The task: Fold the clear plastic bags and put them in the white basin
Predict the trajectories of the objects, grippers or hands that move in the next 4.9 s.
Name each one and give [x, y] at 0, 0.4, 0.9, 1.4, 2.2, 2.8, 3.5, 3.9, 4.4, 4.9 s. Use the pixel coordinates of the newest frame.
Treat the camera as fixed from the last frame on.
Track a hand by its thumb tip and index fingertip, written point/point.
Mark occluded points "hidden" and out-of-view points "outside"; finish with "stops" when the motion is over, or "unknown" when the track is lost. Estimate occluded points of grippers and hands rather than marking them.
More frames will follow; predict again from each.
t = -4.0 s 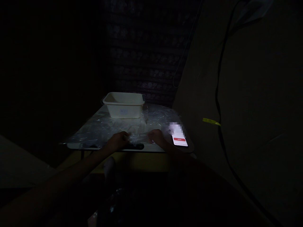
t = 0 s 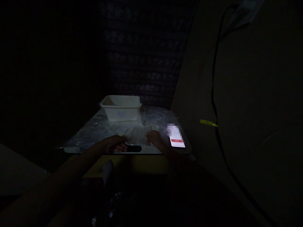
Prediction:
left hand: [129, 141]/[128, 142] [129, 138]/[129, 139] [129, 136]/[128, 137] [130, 137]/[130, 138] [130, 136]/[128, 137] [133, 132]/[131, 130] [128, 137]/[128, 136] [129, 139]/[129, 135] [129, 138]/[130, 135] [131, 138]/[130, 139]
right hand: [147, 136]/[147, 136] [149, 136]/[149, 134] [149, 138]/[151, 132] [149, 137]/[150, 132] [149, 141]/[148, 134] [150, 142]/[147, 136] [150, 142]/[147, 136] [150, 142]/[147, 136] [151, 139]/[150, 136] [151, 142]/[151, 135]

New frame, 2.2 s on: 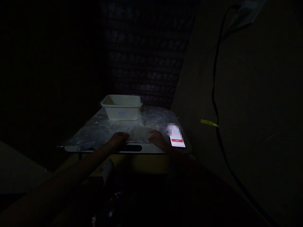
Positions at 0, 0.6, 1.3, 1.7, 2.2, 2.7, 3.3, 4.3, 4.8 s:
clear plastic bag: [139, 134] [139, 134] [138, 135] [138, 134] [141, 136] [142, 136] [143, 136] stops
left hand: [130, 136]/[128, 136] [133, 131]/[131, 130] [129, 136]/[128, 136] [129, 139]/[129, 135] [130, 137]/[130, 134] [131, 138]/[130, 138] [134, 139]/[132, 140] [137, 136]/[139, 133] [145, 139]/[144, 131]
right hand: [149, 140]/[148, 134] [150, 142]/[147, 135] [150, 142]/[147, 136] [150, 141]/[147, 136] [151, 138]/[150, 136] [152, 142]/[151, 134] [154, 140]/[154, 132] [156, 139]/[155, 138] [144, 134]/[141, 130]

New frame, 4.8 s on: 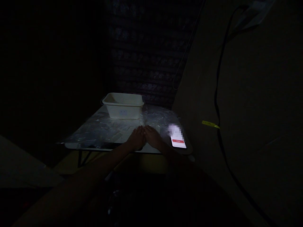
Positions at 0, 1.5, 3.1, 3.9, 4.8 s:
left hand: [146, 138]/[145, 130] [147, 146]/[145, 146] [136, 130]/[137, 131] [134, 130]/[137, 127] [131, 131]/[132, 135]
right hand: [145, 134]/[142, 129] [153, 127]/[151, 120] [150, 130]/[148, 129] [153, 129]/[152, 129] [156, 133]/[153, 128]

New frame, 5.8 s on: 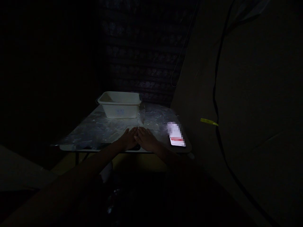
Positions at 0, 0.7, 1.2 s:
right hand: [135, 139]/[137, 130] [142, 141]/[149, 132] [153, 134]/[152, 131]

